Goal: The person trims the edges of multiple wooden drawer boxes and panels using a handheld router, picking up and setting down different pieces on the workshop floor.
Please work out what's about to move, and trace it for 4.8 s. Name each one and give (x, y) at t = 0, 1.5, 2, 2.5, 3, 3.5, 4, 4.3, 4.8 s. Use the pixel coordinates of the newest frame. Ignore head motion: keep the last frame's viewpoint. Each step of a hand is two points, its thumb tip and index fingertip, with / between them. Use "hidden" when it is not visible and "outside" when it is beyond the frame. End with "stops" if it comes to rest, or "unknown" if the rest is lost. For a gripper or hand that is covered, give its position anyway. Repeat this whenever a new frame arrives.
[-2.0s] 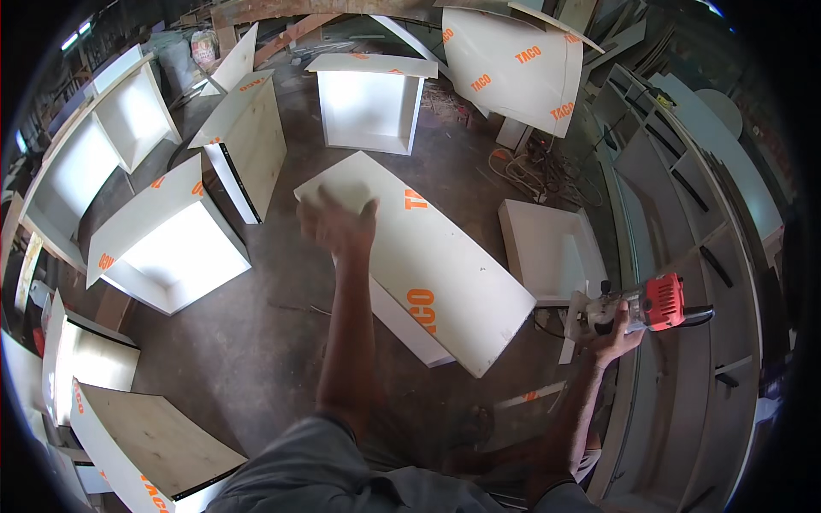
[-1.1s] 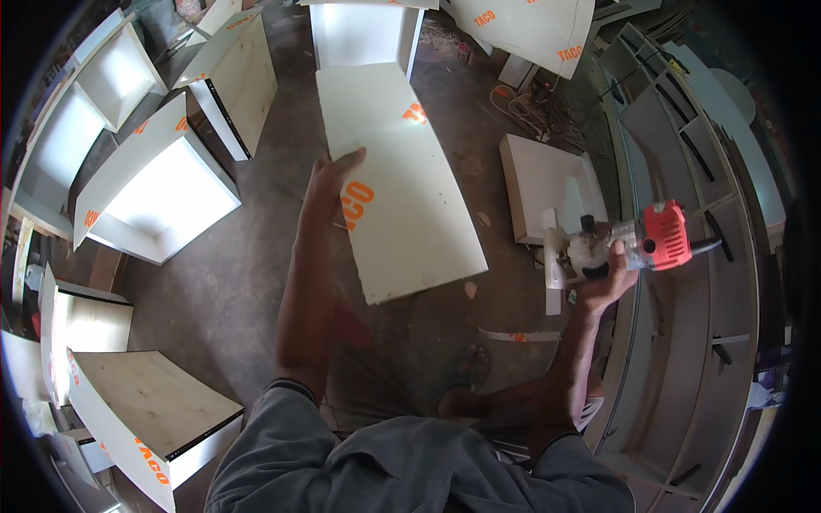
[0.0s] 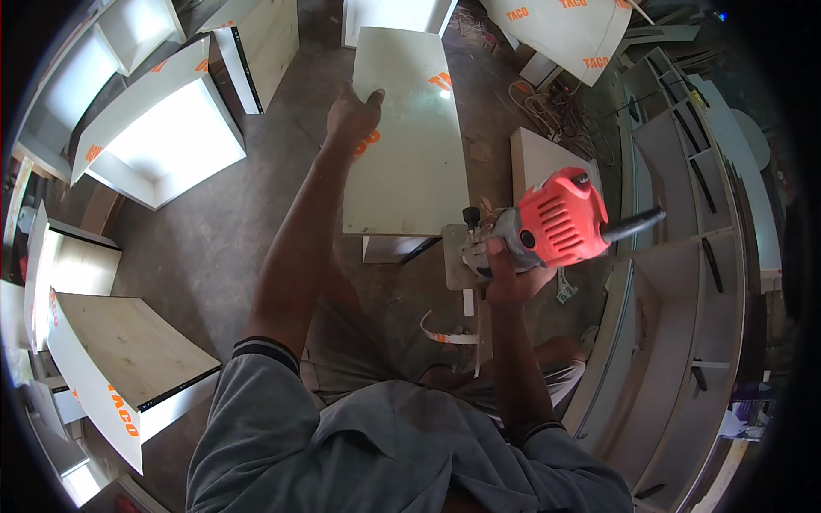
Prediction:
red and silver handheld trim router: (532, 233) (525, 148) (510, 98) (495, 62) (485, 37) (479, 23) (478, 23) (481, 23) (467, 3)
deep white drawer with wide TACO front: (405, 147) (410, 152) (413, 152) (413, 151) (413, 144) (420, 146) (433, 147) (434, 152) (435, 145)
left hand: (382, 90)/(354, 92) (387, 94)/(352, 89) (386, 95)/(350, 86) (389, 97)/(349, 86) (397, 105)/(347, 89) (407, 114)/(352, 93) (382, 44)/(365, 53) (379, 45)/(364, 59) (380, 45)/(362, 59)
right hand: (494, 238)/(527, 209) (487, 149)/(501, 142) (477, 95)/(498, 90) (463, 60)/(492, 52) (457, 34)/(479, 31) (452, 24)/(475, 17) (450, 25)/(476, 18) (453, 26)/(476, 20) (442, 1)/outside

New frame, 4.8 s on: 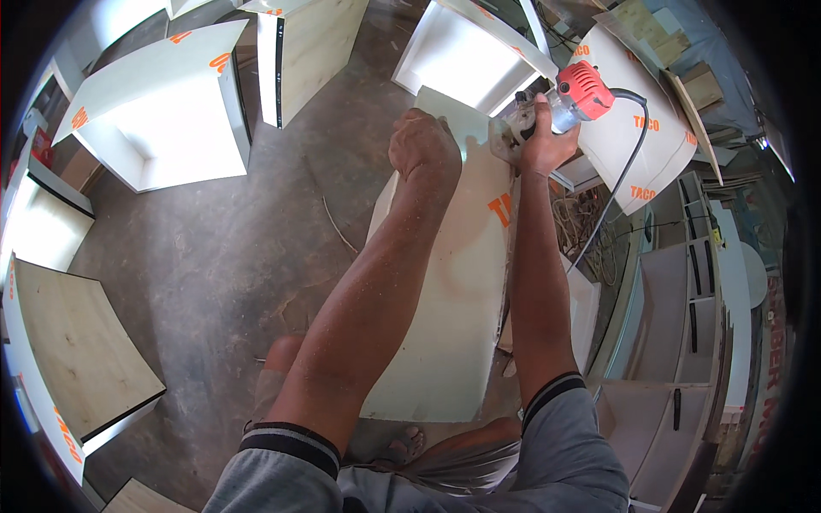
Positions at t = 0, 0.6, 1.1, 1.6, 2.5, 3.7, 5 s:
red and silver handheld trim router: (564, 106) (562, 93) (598, 151) (585, 397) (574, 426) (472, 458) hidden
deep white drawer with wide TACO front: (458, 263) (462, 266) (443, 261) (409, 252) (438, 286) stops
shallow white drawer with narrow TACO front: (580, 308) (580, 308) (580, 308) (580, 308) (580, 308) (580, 308) (570, 326)
left hand: (443, 118)/(413, 125) (443, 120)/(413, 123) (436, 116)/(408, 122) (475, 103)/(452, 90) (579, 371)/(579, 370) (511, 252)/(502, 227) (508, 269)/(503, 245)
right hand: (539, 93)/(561, 97) (537, 80)/(556, 85) (577, 138)/(593, 141) (555, 388)/(574, 373) (533, 422)/(561, 404) (462, 469)/(467, 467) (518, 341)/(513, 346)

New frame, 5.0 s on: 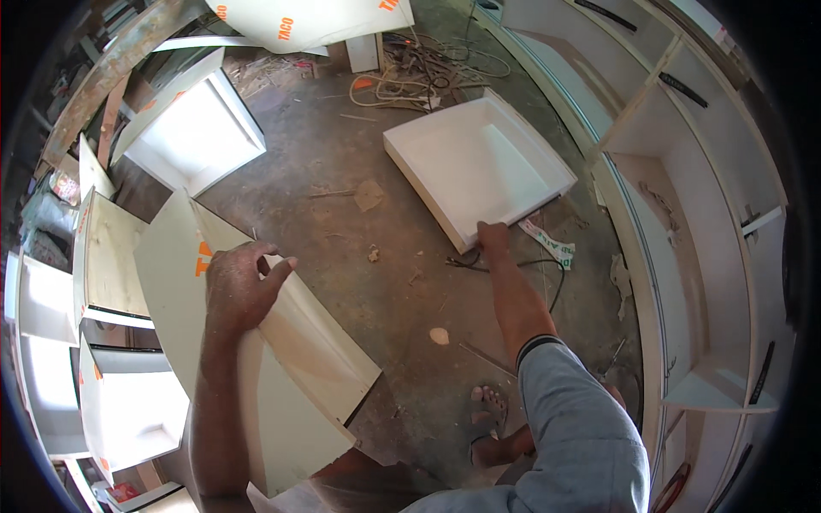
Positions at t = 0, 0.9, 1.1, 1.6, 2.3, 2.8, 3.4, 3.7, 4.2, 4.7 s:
shallow white drawer with narrow TACO front: (480, 167) (462, 208) (461, 209) (462, 199) (382, 172) (395, 185) (338, 214) (384, 211) (422, 205) (674, 290)
left hand: (290, 262)/(272, 250) (289, 263)/(269, 251) (292, 263)/(272, 251) (296, 255)/(276, 245) (373, 222)/(336, 138) (375, 213)/(357, 227) (360, 168)/(371, 168) (373, 181)/(380, 178) (336, 169)/(364, 199) (358, 176)/(343, 189)
right hand: (479, 221)/(483, 229) (559, 225)/(569, 217) (565, 224)/(571, 221) (571, 163)/(573, 162) (485, 71)/(486, 70) (393, 104)/(381, 82) (354, 271)/(348, 237) (337, 131)/(409, 90) (379, 143)/(433, 102) (719, 228)/(722, 143)

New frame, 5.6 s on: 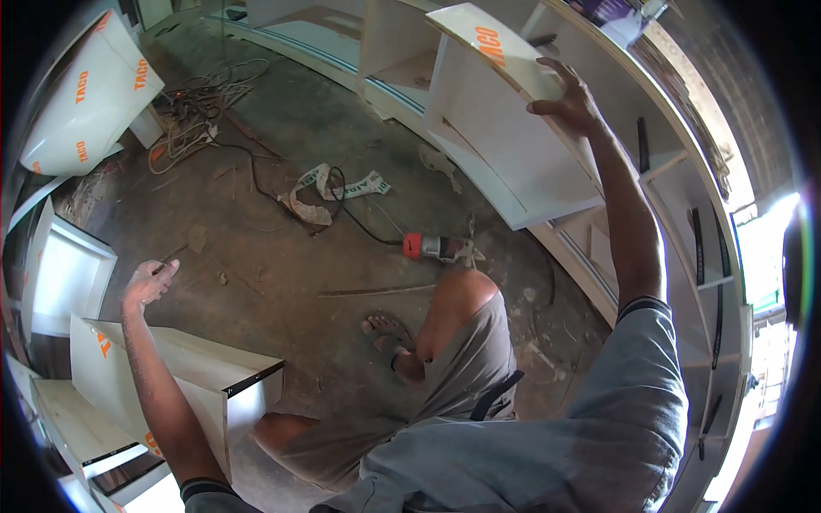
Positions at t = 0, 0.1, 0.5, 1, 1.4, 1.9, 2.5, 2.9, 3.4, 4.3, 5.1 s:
shallow white drawer with narrow TACO front: (513, 128) (496, 117) (430, 91) (368, 67) (367, 68) (374, 68) (371, 66) (370, 67) (370, 68) (364, 62) (363, 64)
left hand: (176, 259)/(168, 274) (176, 262)/(168, 277) (178, 271)/(167, 284) (177, 281)/(165, 293) (170, 284)/(160, 295) (172, 280)/(161, 290) (170, 282)/(161, 291) (173, 277)/(164, 285) (174, 281)/(164, 288) (173, 279)/(165, 288) (78, 207)/(83, 212)
right hand: (535, 102)/(541, 57) (512, 93)/(517, 47) (432, 72)/(439, 35) (372, 42)/(384, 16) (369, 45)/(374, 24) (406, 59)/(415, 31) (437, 67)/(467, 66) (425, 73)/(461, 57) (427, 77)/(447, 68) (409, 72)/(437, 73) (223, 303)/(226, 295)

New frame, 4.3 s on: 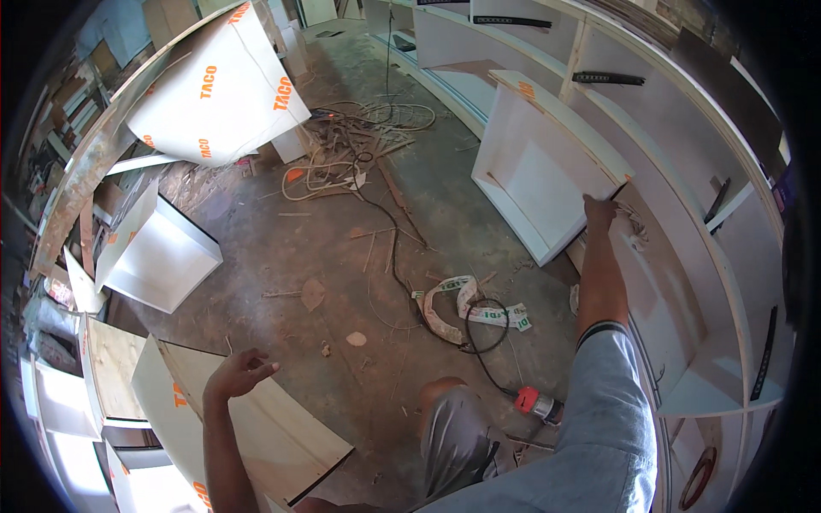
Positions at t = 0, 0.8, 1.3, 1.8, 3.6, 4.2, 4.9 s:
deep white drawer with wide TACO front: (246, 430) (246, 430) (218, 420) (238, 394) (551, 218) (519, 279) (460, 360)
left hand: (274, 364)/(262, 358) (167, 293)/(175, 289) (164, 426)/(169, 429) (188, 387)/(202, 379) (626, 410)/(653, 401) unknown
right hand: (586, 196)/(612, 204) (323, 437)/(328, 418) (270, 498)/(277, 474) (306, 451)/(326, 445) (639, 239)/(639, 231) (648, 234)/(637, 230) (564, 399)/(569, 387)

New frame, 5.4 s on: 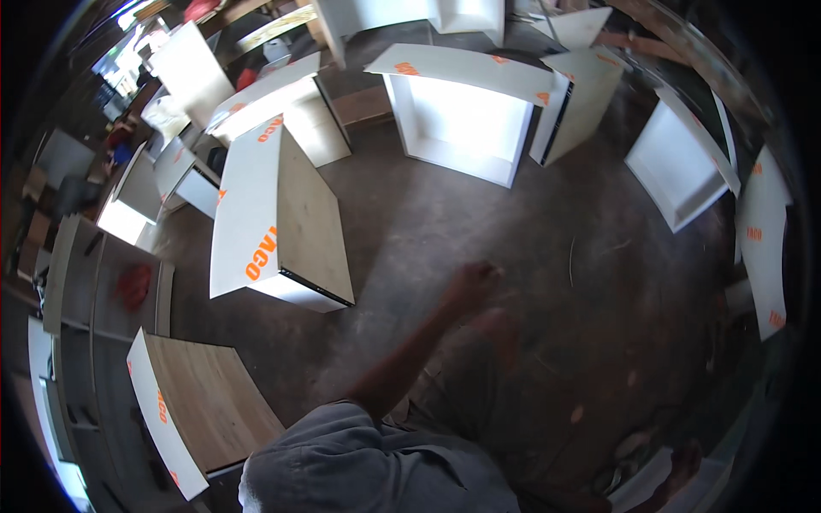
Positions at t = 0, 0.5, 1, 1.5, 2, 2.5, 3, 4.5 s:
red and silver handheld trim router: outside outside outside outside outside outside outside (566, 499)
deep white drawer with wide TACO front: (282, 224) (278, 223) (305, 202) (423, 215) (555, 237) (602, 253) (597, 263) (593, 275)
left hand: (498, 269)/(491, 268) (220, 215)/(214, 229) (261, 198)/(276, 202) (426, 168)/(424, 160) (602, 238)/(596, 227) (651, 293)/(646, 274) (649, 324)/(648, 313) (525, 444)/(516, 432)
right hand: (689, 452)/(695, 439) (608, 407)/(614, 400) (612, 415)/(618, 411) (617, 446)/(625, 439) (623, 458)/(634, 448) (620, 462)/(633, 452) (624, 451)/(632, 443) (552, 499)/(560, 503)

